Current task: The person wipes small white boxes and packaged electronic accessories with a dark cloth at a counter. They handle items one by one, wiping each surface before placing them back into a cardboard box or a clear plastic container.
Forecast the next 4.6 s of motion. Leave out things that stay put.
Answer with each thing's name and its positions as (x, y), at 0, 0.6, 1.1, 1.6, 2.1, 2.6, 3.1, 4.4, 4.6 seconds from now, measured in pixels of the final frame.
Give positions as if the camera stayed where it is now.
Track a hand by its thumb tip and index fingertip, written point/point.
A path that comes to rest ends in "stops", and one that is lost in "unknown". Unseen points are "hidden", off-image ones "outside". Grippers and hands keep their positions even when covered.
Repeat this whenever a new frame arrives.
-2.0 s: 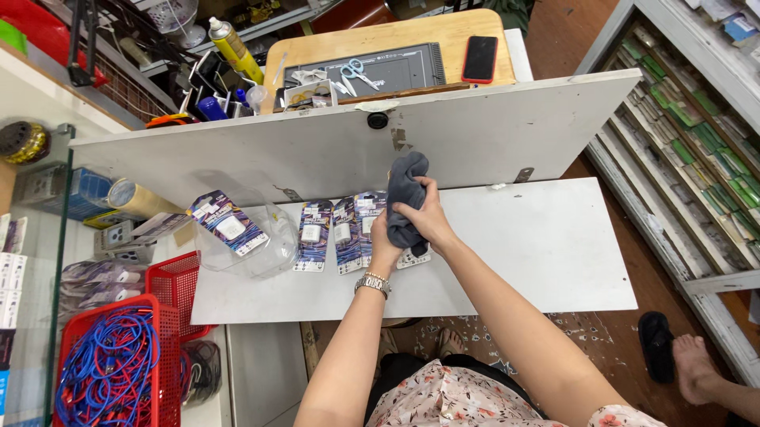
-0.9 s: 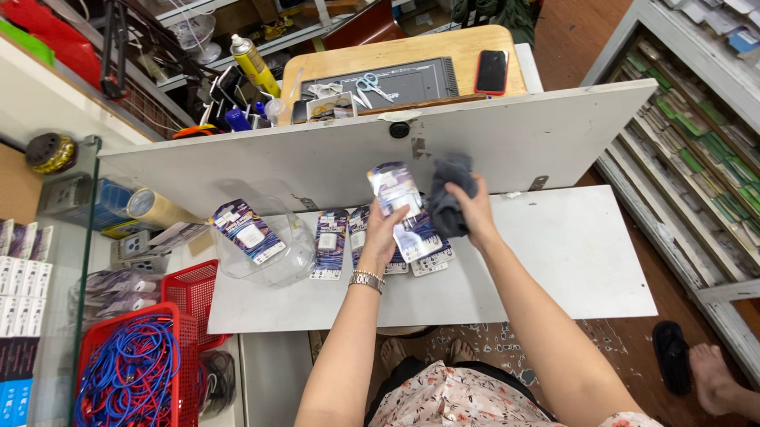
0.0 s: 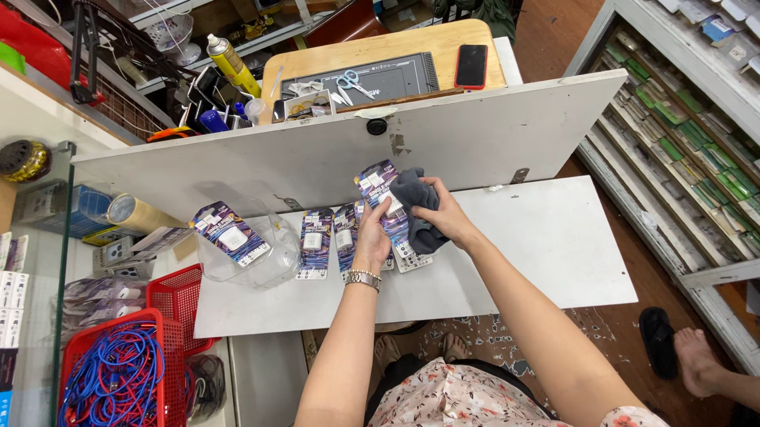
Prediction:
dark grey cloth: (418, 208) (394, 211) (403, 204) (415, 200) (449, 209) (458, 232) stops
purple charger blister pack: (387, 206) (374, 200) (384, 195) (400, 196) (416, 220) (367, 224) (223, 208) (253, 249) (253, 249)
purple charger blister pack: (411, 256) (411, 256) (411, 256) (411, 256) (411, 256) (411, 256) (411, 256) (411, 256) (384, 222)
left hand: (386, 198)/(382, 185) (371, 196)/(381, 186) (370, 194)/(393, 186) (394, 191)/(404, 188) (396, 201)/(398, 198) (356, 213)/(355, 205) (192, 238)/(193, 230) (319, 209)/(325, 206) (375, 209)/(376, 206)
right hand: (411, 210)/(416, 183) (392, 224)/(398, 187) (401, 211)/(413, 178) (410, 191)/(419, 185) (443, 195)/(454, 185) (380, 195)/(376, 186) (221, 180)/(225, 180) (341, 187)/(338, 185) (401, 195)/(400, 191)

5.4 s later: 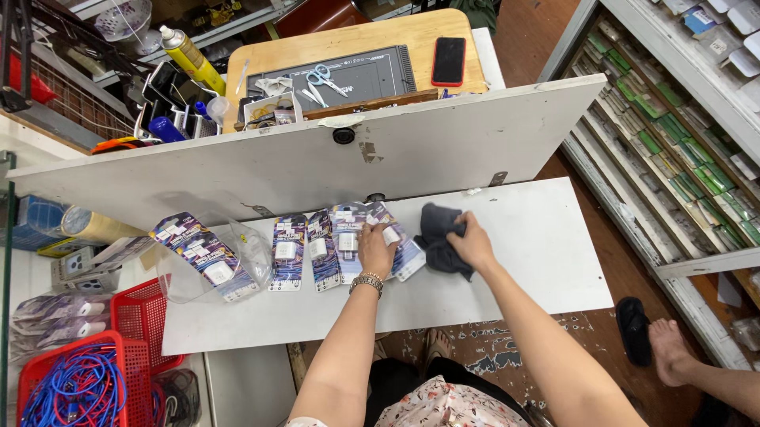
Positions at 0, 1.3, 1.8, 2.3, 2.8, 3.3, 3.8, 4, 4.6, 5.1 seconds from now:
dark grey cloth: (443, 238) (420, 223) (417, 230) (417, 210) (442, 213) (414, 216) (423, 219) (414, 196) (379, 216) (431, 253)
purple charger blister pack: (394, 241) (382, 198) (385, 204) (394, 200) (397, 226) (399, 204) (393, 240) (400, 265) (363, 203) (368, 232)
left hand: (397, 245)/(384, 225) (393, 201)/(402, 197) (393, 205)/(401, 199) (406, 229)/(406, 217) (401, 229)/(404, 211) (399, 213)/(409, 202) (379, 211)/(402, 209) (389, 218)/(411, 217) (352, 205)/(374, 198) (336, 214)/(363, 202)
right hand: (447, 238)/(454, 222) (416, 231)/(432, 198) (409, 227)/(420, 198) (415, 219)/(419, 201) (436, 211)/(431, 204) (417, 206)/(402, 208) (424, 208)/(429, 196) (399, 203)/(415, 183) (376, 240)/(385, 208) (419, 237)/(435, 222)

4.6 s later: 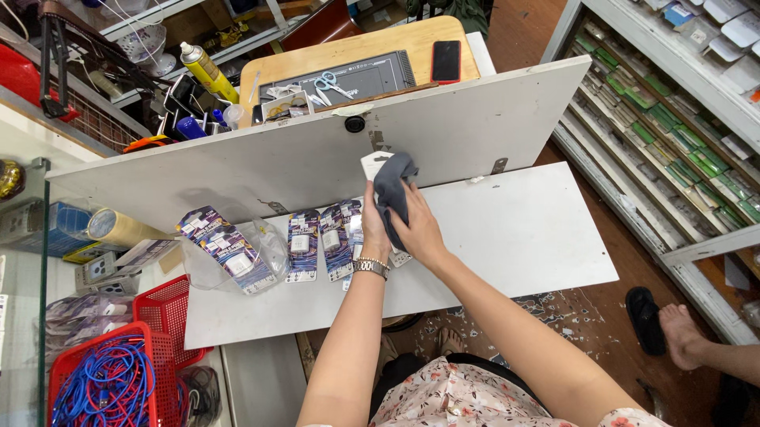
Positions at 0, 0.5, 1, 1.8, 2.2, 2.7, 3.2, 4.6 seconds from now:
dark grey cloth: (393, 193) (443, 233) (446, 222) (446, 222) (446, 222) (446, 222) (446, 222) (394, 200)
purple charger blister pack: (379, 178) (384, 204) (358, 212) (201, 173) (205, 235) (213, 241) (212, 224) (212, 224)
purple charger blister pack: hidden hidden (352, 252) (352, 252) (352, 252) (352, 252) (352, 252) (410, 243)
left hand: (368, 183)/(388, 177) (353, 191)/(378, 180) (332, 206)/(326, 193) (202, 246)/(202, 227) (199, 264)/(195, 254) (198, 258)/(189, 248) (275, 205)/(274, 201) (384, 186)/(394, 185)
right hand: (391, 212)/(399, 183) (431, 215)/(446, 201) (362, 205)/(357, 197) (210, 157)/(212, 153) (199, 215)/(207, 208) (206, 229)/(203, 216) (296, 184)/(291, 182) (384, 202)/(393, 163)

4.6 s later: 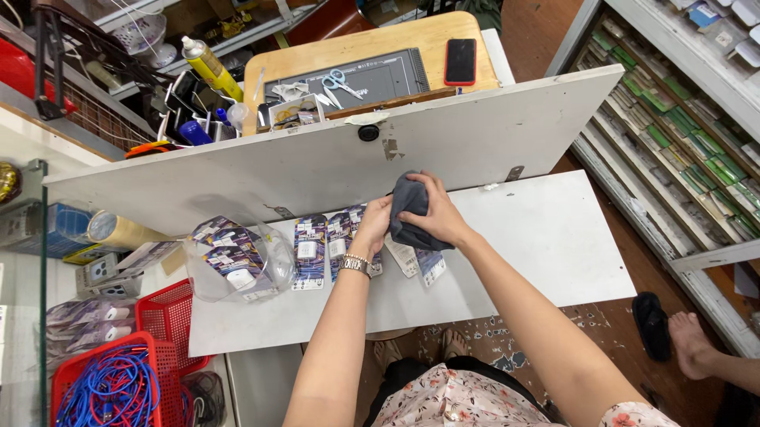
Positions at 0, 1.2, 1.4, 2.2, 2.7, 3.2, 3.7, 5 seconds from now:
dark grey cloth: (412, 213) (438, 221) (433, 210) (445, 234) (428, 235) (438, 226) (442, 229) (440, 211)
purple charger blister pack: (427, 259) (399, 216) (400, 199) (398, 209) (396, 200) (415, 196) (421, 197) (420, 234)
left hand: (400, 196)/(411, 195) (376, 177)/(385, 167) (401, 187)/(403, 182) (394, 194)/(403, 188) (392, 198)/(405, 194) (409, 196)/(429, 192) (410, 198)/(425, 195) (402, 199)/(424, 200)
right hand: (401, 216)/(412, 175) (427, 207)/(423, 190) (425, 189)/(428, 173) (434, 222)/(436, 196) (420, 229)/(421, 192) (425, 204)/(447, 191) (439, 199)/(440, 186) (434, 198)/(442, 172)

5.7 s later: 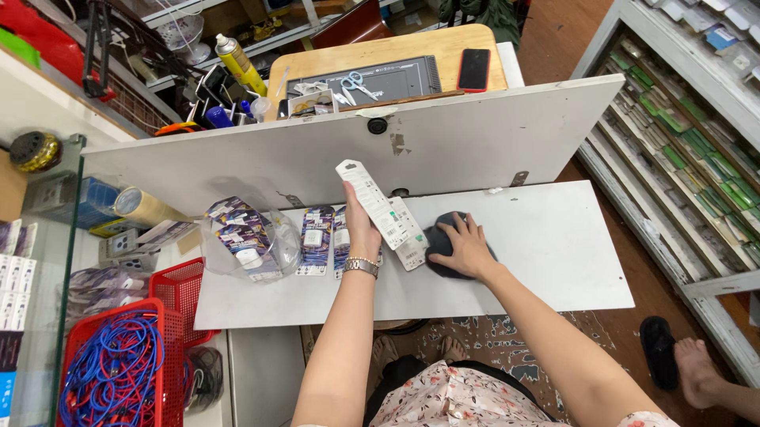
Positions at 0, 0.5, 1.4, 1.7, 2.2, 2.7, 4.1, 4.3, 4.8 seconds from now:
dark grey cloth: (452, 246) (455, 238) (455, 238) (455, 238) (455, 238) (455, 238) (387, 213) (371, 220) (348, 200)
purple charger blister pack: (248, 254) (248, 254) (245, 250) (235, 253) (237, 258) stops
purple charger blister pack: (374, 204) (330, 200) (207, 196) (191, 209) (208, 227) (210, 218) stops
purple charger blister pack: (408, 241) (408, 241) (408, 241) (408, 241) (408, 241) (408, 241) (377, 193) (361, 193) (357, 239)
left hand: (344, 183)/(360, 179) (341, 209)/(313, 189) (230, 232)/(229, 229) (213, 240)/(215, 235) (212, 239)/(209, 224) (266, 214)/(266, 205) (365, 210)/(382, 200) (343, 209)/(369, 200) (331, 207)/(350, 203)
right hand: (432, 250)/(437, 222) (342, 191)/(345, 189) (223, 175)/(225, 172) (197, 189)/(202, 185) (216, 213)/(212, 200) (268, 196)/(267, 193) (390, 230)/(385, 203) (375, 243)/(366, 214) (351, 220)/(343, 192)

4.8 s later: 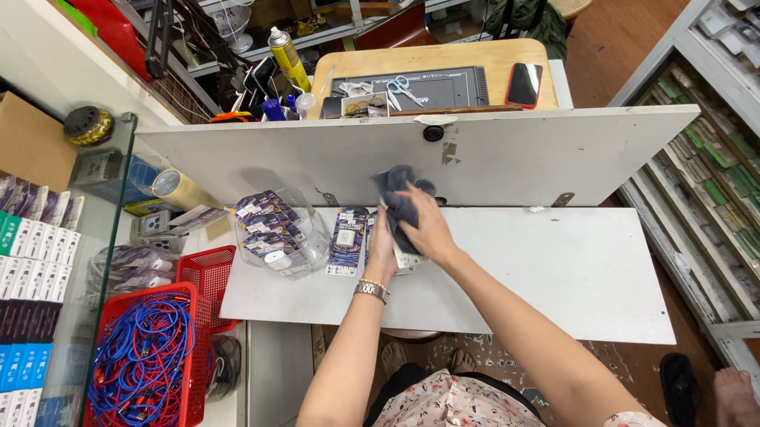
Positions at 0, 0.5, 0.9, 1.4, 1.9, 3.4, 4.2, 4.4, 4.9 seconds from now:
dark grey cloth: (403, 204) (427, 238) (414, 219) (422, 197) (435, 191) (465, 241) (464, 226) (458, 226) (458, 265)
purple charger blister pack: (401, 243) (399, 211) (384, 193) (403, 200) (424, 236) (426, 214) (449, 195) (446, 196) (404, 226)
left hand: (377, 208)/(394, 205) (375, 203)/(379, 195) (364, 186)/(398, 182) (390, 191)/(414, 191) (432, 220)/(432, 215) (408, 193)/(418, 191) (435, 202)/(442, 199) (429, 206)/(439, 203) (398, 211)/(392, 207)
right hand: (400, 224)/(396, 195) (416, 224)/(420, 206) (413, 256)/(409, 228) (419, 225)/(415, 202) (426, 188)/(430, 168) (454, 222)/(459, 198) (446, 199)/(460, 194) (451, 195)/(459, 189) (431, 205)/(435, 197)

